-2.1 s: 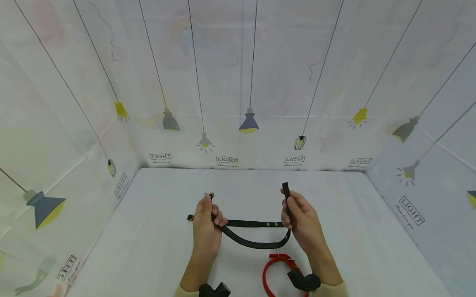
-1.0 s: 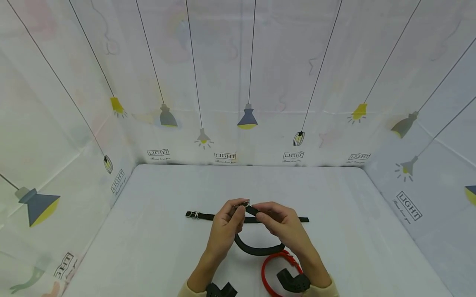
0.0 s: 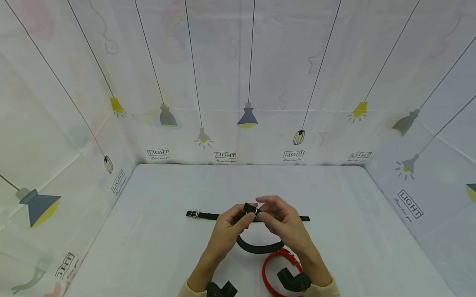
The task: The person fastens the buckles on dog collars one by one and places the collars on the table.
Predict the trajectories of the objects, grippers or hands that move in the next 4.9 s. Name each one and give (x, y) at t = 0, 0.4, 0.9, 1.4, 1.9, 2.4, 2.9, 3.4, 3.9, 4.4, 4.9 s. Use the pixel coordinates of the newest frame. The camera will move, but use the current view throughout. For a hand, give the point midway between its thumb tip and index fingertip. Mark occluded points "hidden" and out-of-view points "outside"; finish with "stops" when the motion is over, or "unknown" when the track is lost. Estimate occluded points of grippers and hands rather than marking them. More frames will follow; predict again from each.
left hand: (259, 211) (257, 209) (258, 209) (255, 207) (244, 200) (242, 199) (250, 203) (257, 211) stops

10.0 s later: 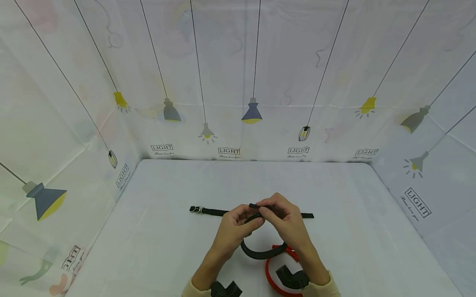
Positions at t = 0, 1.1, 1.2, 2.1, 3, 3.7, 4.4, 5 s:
left hand: (268, 215) (267, 216) (267, 216) (268, 213) (265, 212) (263, 209) (260, 210) (255, 204)

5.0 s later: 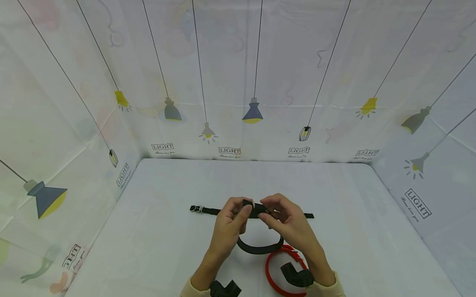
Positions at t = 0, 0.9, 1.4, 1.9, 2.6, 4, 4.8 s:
left hand: (256, 204) (254, 203) (264, 211) (269, 217) (265, 214) (263, 213) (259, 213)

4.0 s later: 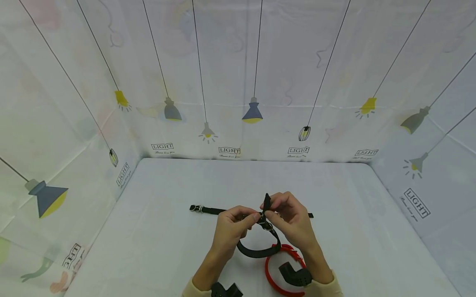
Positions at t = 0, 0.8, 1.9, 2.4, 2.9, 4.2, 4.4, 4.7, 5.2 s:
black dog collar: (258, 254) (259, 255) (261, 252) (260, 252) (259, 251) (247, 252) (242, 261) (238, 272) (240, 282)
left hand: (263, 213) (259, 212) (265, 210) (264, 209) (265, 210) (244, 207) (237, 218) (233, 233) (235, 244)
right hand: (275, 210) (264, 211) (271, 203) (269, 208) (268, 210) (261, 212) (257, 222) (254, 239) (256, 248)

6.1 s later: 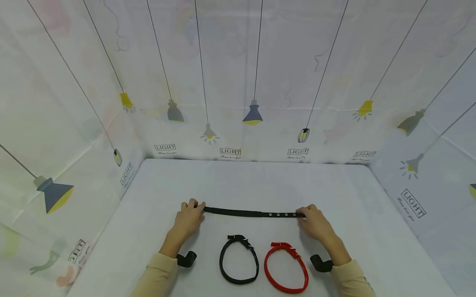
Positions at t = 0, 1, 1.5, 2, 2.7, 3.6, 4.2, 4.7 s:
black dog collar: (251, 214) (252, 216) (249, 204) (251, 192) (256, 209) (258, 229) (257, 233) (257, 234)
left hand: (211, 207) (204, 209) (202, 201) (192, 186) (201, 180) (240, 194) (251, 197) (254, 201)
right hand: (302, 215) (308, 218) (310, 205) (317, 191) (310, 176) (273, 194) (263, 203) (262, 205)

